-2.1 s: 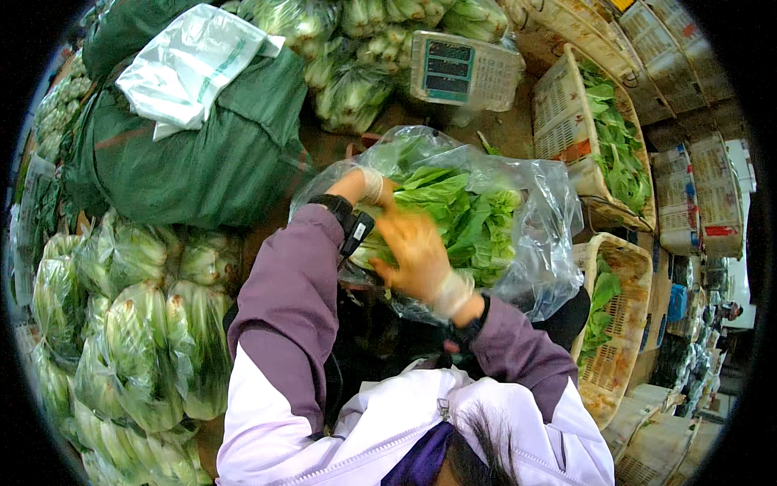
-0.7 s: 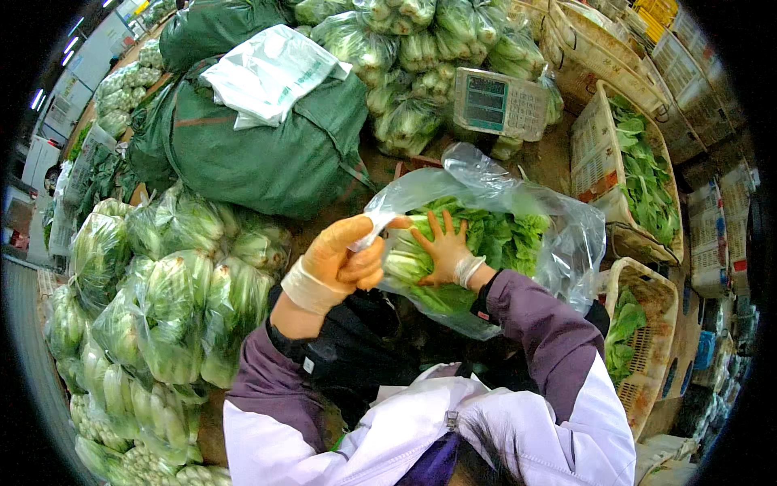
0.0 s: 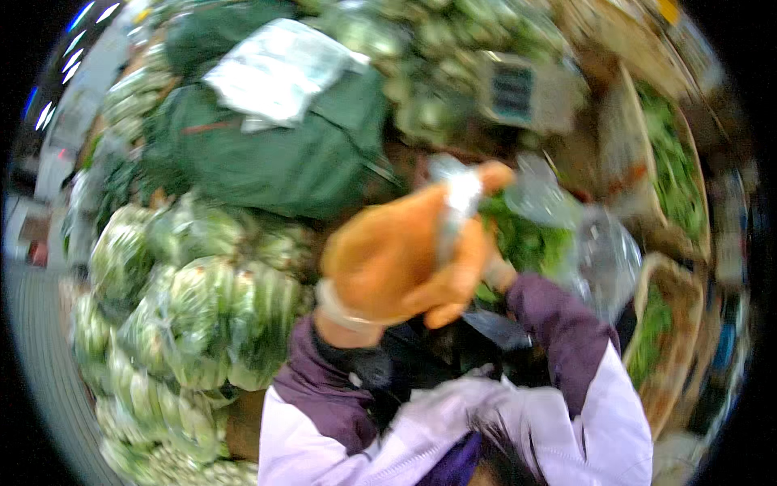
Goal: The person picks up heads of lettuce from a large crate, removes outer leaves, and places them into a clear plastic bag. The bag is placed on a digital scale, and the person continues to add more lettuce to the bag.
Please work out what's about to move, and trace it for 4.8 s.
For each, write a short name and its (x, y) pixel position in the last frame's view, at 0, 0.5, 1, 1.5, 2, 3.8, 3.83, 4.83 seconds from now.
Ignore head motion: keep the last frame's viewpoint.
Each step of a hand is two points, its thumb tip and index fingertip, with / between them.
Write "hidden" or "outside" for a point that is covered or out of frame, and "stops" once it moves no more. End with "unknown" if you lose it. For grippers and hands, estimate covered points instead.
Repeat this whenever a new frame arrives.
clear plastic bag: (540, 243) (549, 258) (470, 218) (524, 259) (510, 228) stops
head of lettuce: hidden (640, 363) (640, 363) (638, 349) (684, 385) (661, 372) (660, 371) (665, 394)
left hand: (368, 187)/(494, 178) (289, 266)/(436, 159) (337, 158)/(336, 148) (582, 270)/(577, 218) (654, 396)/(685, 370) (653, 358)/(654, 335) (651, 361)/(652, 339) (647, 396)/(640, 373)
right hand: (459, 270)/(442, 233) (468, 262)/(442, 243) (529, 308)/(536, 275) (611, 350)/(626, 336) (665, 405)/(679, 382) (725, 295)/(730, 283) (714, 315)/(718, 302) (619, 329)/(620, 317)

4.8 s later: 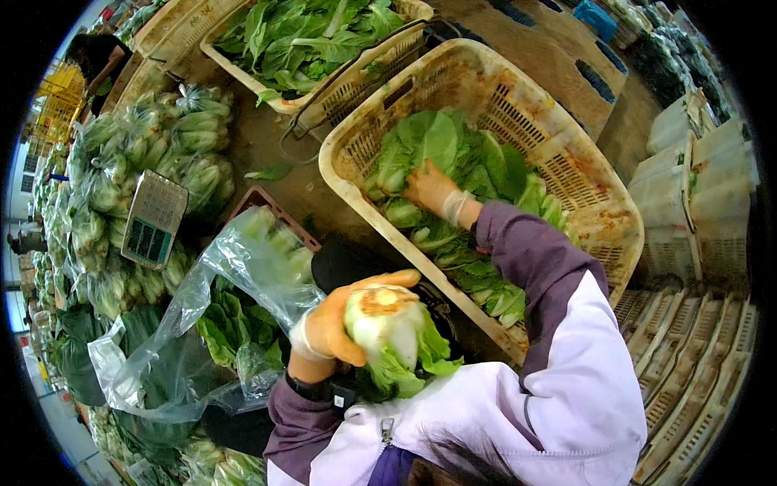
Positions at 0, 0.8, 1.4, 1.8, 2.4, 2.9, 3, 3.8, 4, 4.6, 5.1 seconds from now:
clear plastic bag: (218, 328) (218, 328) (218, 328) (218, 328) (218, 328) (218, 328) (218, 328) (218, 328) (257, 288) (213, 314) (201, 285)
head of lettuce: (391, 334) (351, 418) (331, 405) (337, 407) (310, 377) (302, 390) (225, 430) (273, 293) (274, 271) hidden hidden
head of lettuce: (437, 156) (398, 452) (361, 411) (399, 415) (380, 356) (295, 413) (249, 441) (296, 295) (299, 281) hidden hidden
loose lettuce leaf: hidden hidden hidden (452, 339) outside hidden hidden hidden hidden hidden hidden
left hand: (358, 367)/(408, 281) (329, 386)/(378, 260) (327, 360)/(349, 286) (319, 359)/(356, 287) (300, 326)/(344, 282) (297, 346)/(291, 290) (218, 353)/(216, 322) (292, 278)/(289, 259) (297, 303)/(277, 258) (282, 286)/(273, 261) (277, 314)/(272, 280)
right hand: (429, 196)/(414, 189) (443, 339)/(373, 251) (377, 302)/(333, 243) (394, 286)/(380, 259) (348, 27)/(335, 22) (365, 358)/(352, 269) (299, 397)/(271, 291) (306, 284)/(291, 277) (310, 286)/(310, 280) (191, 291)/(211, 227) (355, 279)/(338, 261)

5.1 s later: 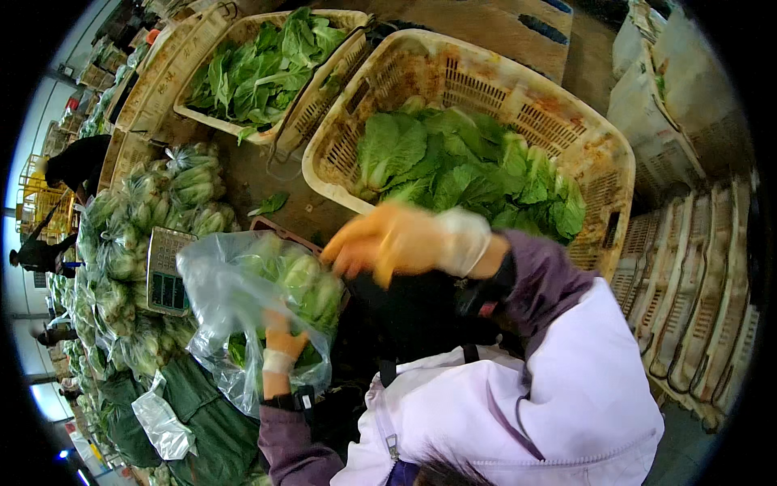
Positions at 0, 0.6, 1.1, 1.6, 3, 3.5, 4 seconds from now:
bunch of large-leaf lettuce: (391, 152) (385, 157) (394, 166) (395, 179) (415, 127) (396, 51) (173, 458)
left hand: (302, 328)/(290, 297) (328, 367)/(342, 351) (383, 179)/(357, 187) (383, 173)/(374, 180) (381, 116)/(388, 136) (308, 105)/(325, 84) (219, 428)/(192, 421)
right hand: (346, 257)/(329, 248) (383, 178)/(361, 174) (392, 214)/(383, 206) (398, 216)/(393, 219) (404, 167)/(388, 170) (420, 170)/(403, 141) (179, 396)/(164, 384)

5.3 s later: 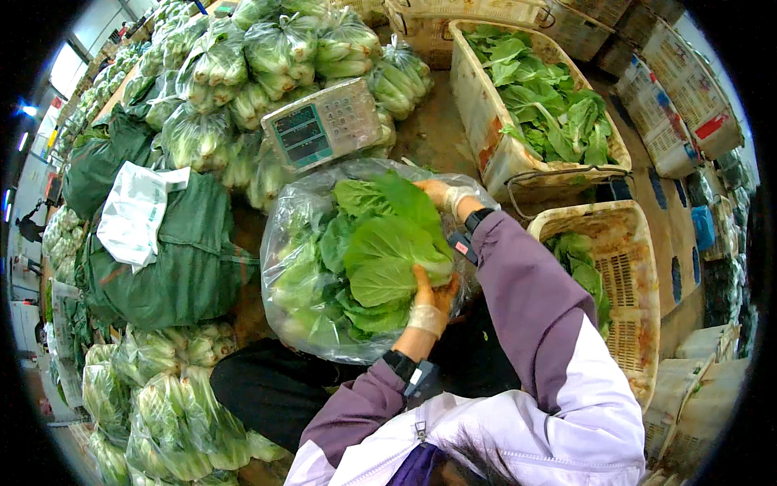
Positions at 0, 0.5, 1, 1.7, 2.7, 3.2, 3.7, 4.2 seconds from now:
clear plastic bag: (358, 261) (358, 261) (369, 252) (371, 258) (376, 239) (396, 236) (376, 242) (364, 242)
bunch of large-leaf lettuce: (398, 243) (384, 239) (405, 246) (400, 244) (405, 241) (415, 251) (389, 257) (386, 263)
left hand: (412, 267)/(437, 261) (436, 247)/(443, 217) (407, 223)/(400, 193) (419, 218)/(403, 191) (317, 259)/(317, 255) (291, 201)/(292, 209) (298, 207)/(294, 209) (223, 218)/(231, 216)
right hand: (411, 204)/(404, 190) (405, 209)/(398, 199) (475, 239)/(478, 229) (484, 207)/(489, 160) (408, 227)/(417, 198) (382, 242)/(390, 209) (394, 242)/(404, 208) (398, 234)/(410, 206)

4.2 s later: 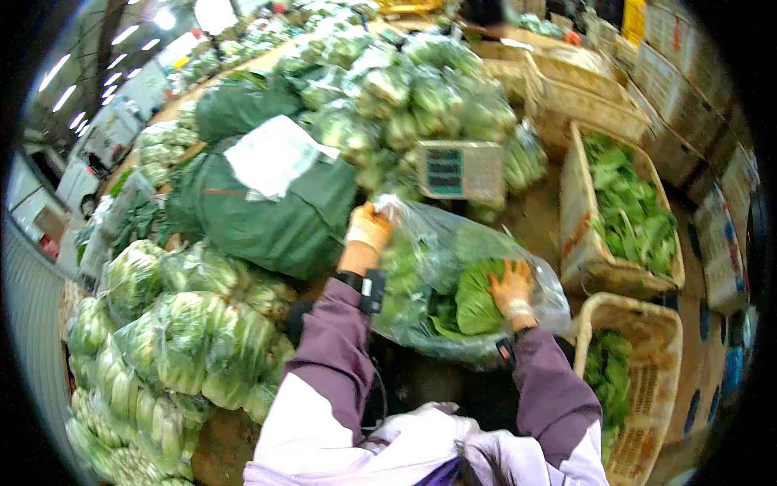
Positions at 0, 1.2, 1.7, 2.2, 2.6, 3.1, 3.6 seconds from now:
clear plastic bag: (461, 279) (438, 288) (439, 284) (432, 274) (453, 285) (450, 277) (513, 309)
bunch of large-leaf lettuce: (480, 295) (475, 296) (472, 301) (473, 292) (502, 288) stops
left hand: (373, 199)/(381, 201) (333, 306)/(335, 294) (347, 269)/(385, 291) (285, 220)/(341, 202) (294, 222)/(341, 207) (308, 221)/(326, 209) (551, 340)/(567, 319)
right hand: (497, 277)/(514, 260) (475, 284)/(490, 257) (470, 284)/(485, 254) (472, 283)/(480, 257) (516, 269)/(528, 239) (613, 323)/(624, 298) (580, 436)/(583, 430)

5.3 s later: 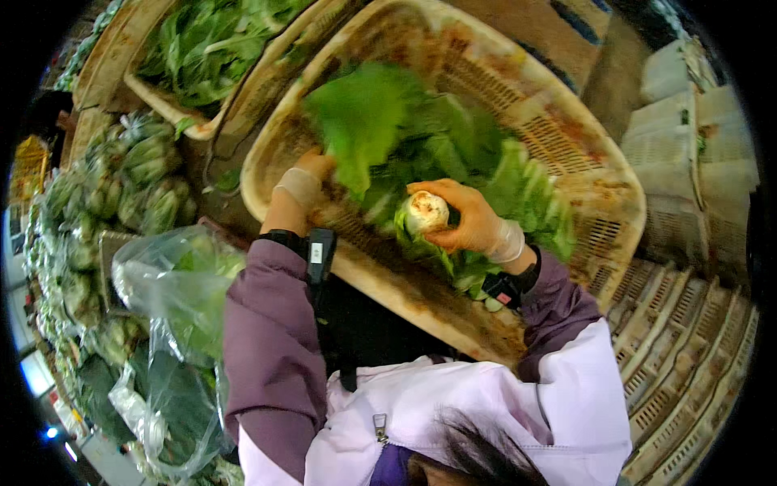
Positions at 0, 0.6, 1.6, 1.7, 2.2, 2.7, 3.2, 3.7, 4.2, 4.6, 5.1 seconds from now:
head of lettuce: (425, 219) (410, 244) (318, 343) (304, 343) (272, 338) (289, 394) (358, 366) (351, 405) (315, 407) (333, 381) (275, 394)
head of lettuce: hidden hidden (334, 216) (334, 216) (348, 166) (250, 309) (338, 402) (400, 402) (376, 402) (397, 391) (342, 372)
loose lettuce leaf: hidden hidden (180, 49) (145, 41) hidden hidden hidden hidden hidden hidden hidden
loose lettuce leaf: hidden hidden hidden hidden hidden hidden hidden (469, 405) (485, 391) (439, 408) (363, 328)
broad green lettuce leaf: (358, 119) (449, 160) hidden hidden hidden hidden hidden hidden hidden hidden hidden
left hand: (345, 155)/(329, 151) (417, 249)/(380, 171) (252, 341)/(317, 272) (240, 331)/(298, 276) (214, 345)/(240, 278) (308, 428)/(290, 364) (354, 394)/(329, 267) (326, 437)/(370, 349) (292, 434)/(355, 380) (326, 370)/(360, 355) (248, 397)/(301, 360)
right hand: (427, 232)/(413, 186) (419, 229)/(407, 167) unknown

